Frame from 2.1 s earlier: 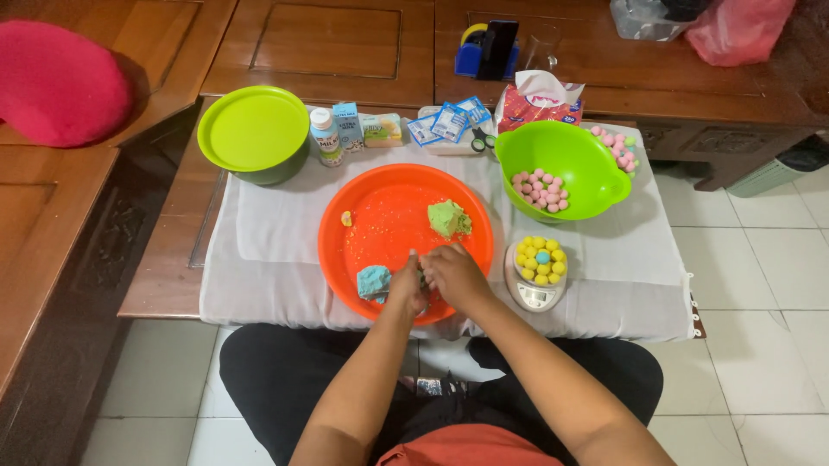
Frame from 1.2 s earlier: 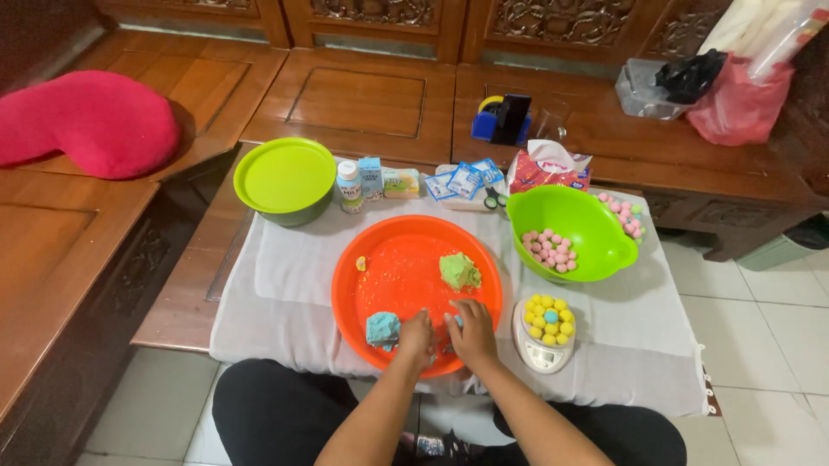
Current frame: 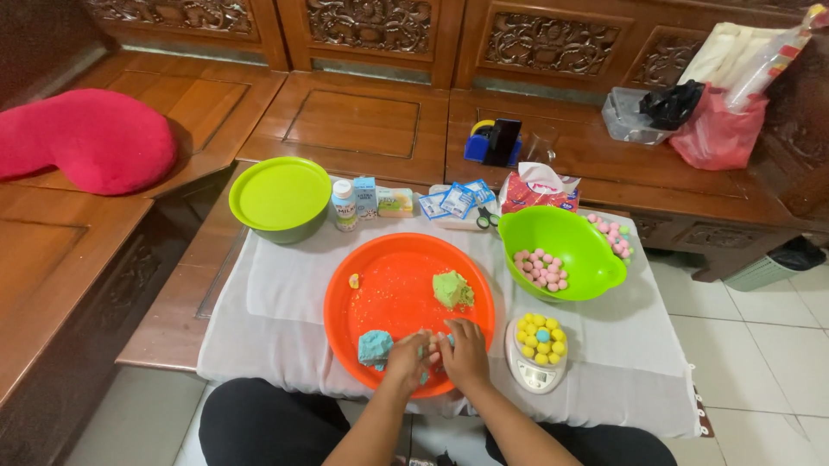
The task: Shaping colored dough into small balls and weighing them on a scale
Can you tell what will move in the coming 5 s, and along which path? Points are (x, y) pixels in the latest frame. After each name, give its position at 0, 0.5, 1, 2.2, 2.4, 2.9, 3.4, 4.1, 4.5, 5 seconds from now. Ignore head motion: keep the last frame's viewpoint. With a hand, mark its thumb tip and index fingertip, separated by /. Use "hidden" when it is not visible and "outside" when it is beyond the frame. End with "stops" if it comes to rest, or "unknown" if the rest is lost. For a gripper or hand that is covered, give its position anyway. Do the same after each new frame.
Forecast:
left hand: (422, 332)/(429, 332) (416, 334)/(422, 331) (428, 341)/(437, 347) (408, 325)/(417, 345) (420, 336)/(425, 336) (409, 323)/(419, 332) (405, 324)/(414, 344) (418, 321)/(424, 327) (408, 317)/(418, 324) (419, 317)/(435, 341)
right hand: (441, 336)/(447, 321) (440, 335)/(449, 321) (441, 336)/(449, 321) (441, 335)/(449, 321) (437, 333)/(442, 322) (437, 334)/(444, 323) (437, 333)/(444, 322) (438, 334)/(442, 322) (444, 336)/(449, 321) (431, 355)/(430, 337)

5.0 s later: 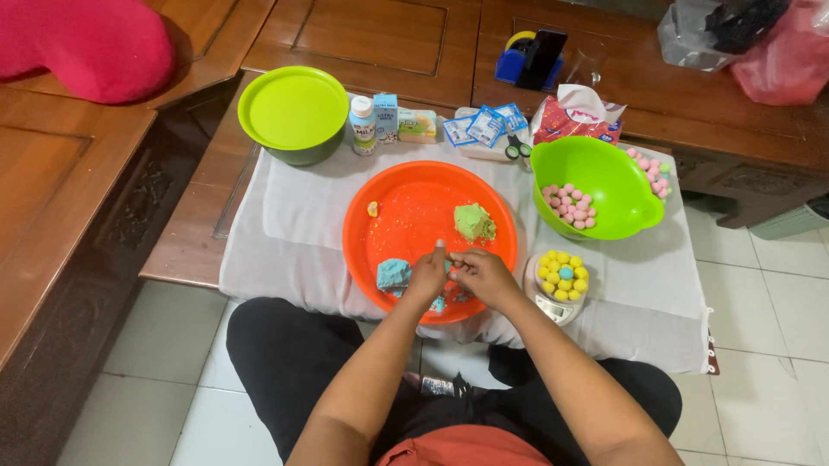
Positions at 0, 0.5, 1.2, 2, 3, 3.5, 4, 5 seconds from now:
small blue dough ball: (448, 267) hidden hidden hidden (438, 262) hidden hidden (448, 245)
left hand: (443, 241)/(455, 266) (442, 247)/(452, 271) (380, 240)/(395, 263) (421, 259)/(426, 248) (431, 237)/(445, 257) (430, 238)/(442, 252) (431, 242)/(441, 258) (438, 232)/(449, 245)
right hand: (453, 279)/(453, 262) (458, 269)/(456, 264) (434, 283)/(437, 284) (444, 288)/(450, 290) (460, 266)/(461, 265) (461, 265)/(462, 264) (452, 263)/(455, 249) (447, 252)/(449, 230)

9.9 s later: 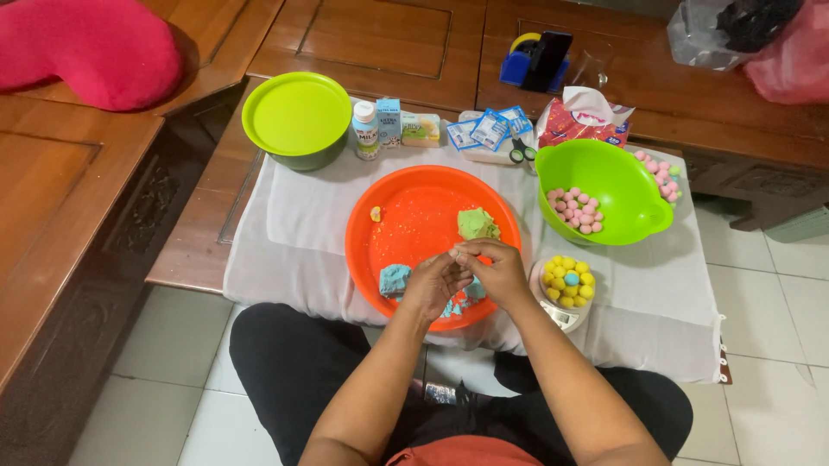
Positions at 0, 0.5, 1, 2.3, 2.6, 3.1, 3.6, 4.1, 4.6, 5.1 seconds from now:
small blue dough ball: (455, 254) (462, 247) (458, 253) (459, 252) (459, 252) (459, 250) (459, 251) (458, 253) (458, 255) (487, 273)
left hand: (455, 250)/(458, 259) (450, 241)/(457, 257) (453, 250)/(454, 260) (451, 239)/(463, 253) (451, 234)/(459, 252) (453, 244)/(460, 254) (452, 242)/(459, 255) (450, 239)/(458, 256) (454, 251)/(458, 259) (457, 267)/(443, 256)
right hand: (457, 260)/(457, 249) (454, 256)/(460, 239) (460, 255)/(458, 247) (456, 254)/(458, 240) (458, 256)/(461, 237) (458, 255)/(459, 242) (455, 256)/(457, 243) (454, 265)/(458, 240) (463, 261)/(461, 250) (487, 279)/(488, 261)

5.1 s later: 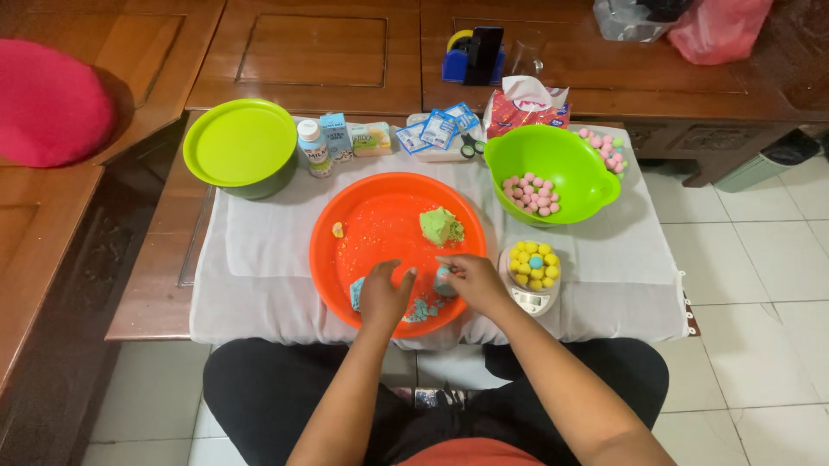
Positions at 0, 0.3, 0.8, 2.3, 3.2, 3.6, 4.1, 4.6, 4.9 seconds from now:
small blue dough ball: (443, 273) (553, 245) (544, 262) stops
small chunk of blue dough: (444, 286) (444, 286) (444, 286) (444, 286) (433, 284) (429, 283) (425, 286) (446, 283) (440, 283)
left hand: (414, 272)/(399, 264) (502, 315)/(504, 303) (535, 312)/(532, 303) (374, 261)/(385, 270) (418, 259)/(420, 284) (414, 259)/(427, 282) (412, 259)/(415, 283) (426, 270)/(420, 294) (426, 279)/(429, 286)
right hand: (444, 280)/(442, 262) (552, 252)/(559, 236) (546, 266)/(545, 249) (427, 311)/(424, 312) (441, 302)/(423, 270) (436, 301)/(422, 263) (425, 303)/(418, 275) (445, 299)/(440, 272) (440, 288)/(437, 267)

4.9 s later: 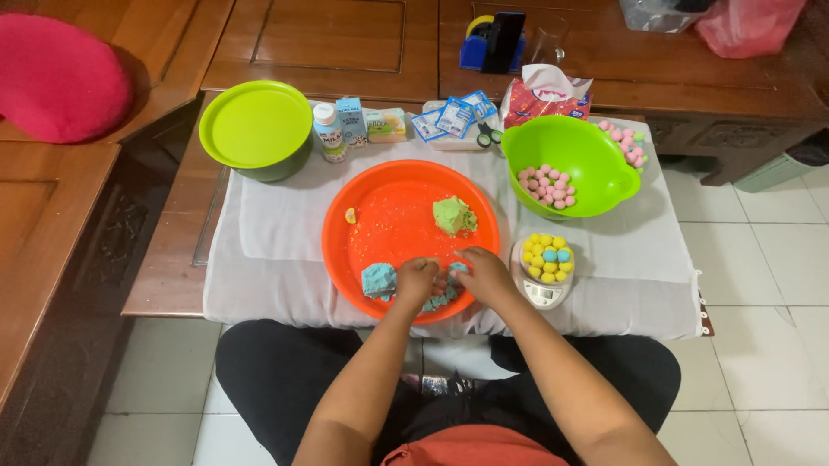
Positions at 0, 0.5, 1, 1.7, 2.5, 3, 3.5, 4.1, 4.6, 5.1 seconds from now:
small chunk of blue dough: (457, 271) hidden hidden (439, 271) (458, 268) (445, 283) (444, 278) (460, 266) stops
left hand: (445, 266)/(448, 273) (419, 258)/(431, 259) (426, 257)/(432, 273) (424, 240)/(446, 260) (431, 265)/(433, 278) (413, 256)/(427, 281) (418, 256)/(426, 275) (428, 259)/(434, 268) (420, 254)/(429, 272) (434, 266)/(436, 256)
right hand: (459, 276)/(457, 254) (448, 265)/(449, 265) (444, 263)/(455, 278) (442, 281)/(434, 266) (450, 273)/(447, 262) (448, 259)/(453, 268) (443, 261)/(457, 278) (453, 255)/(456, 242) stops

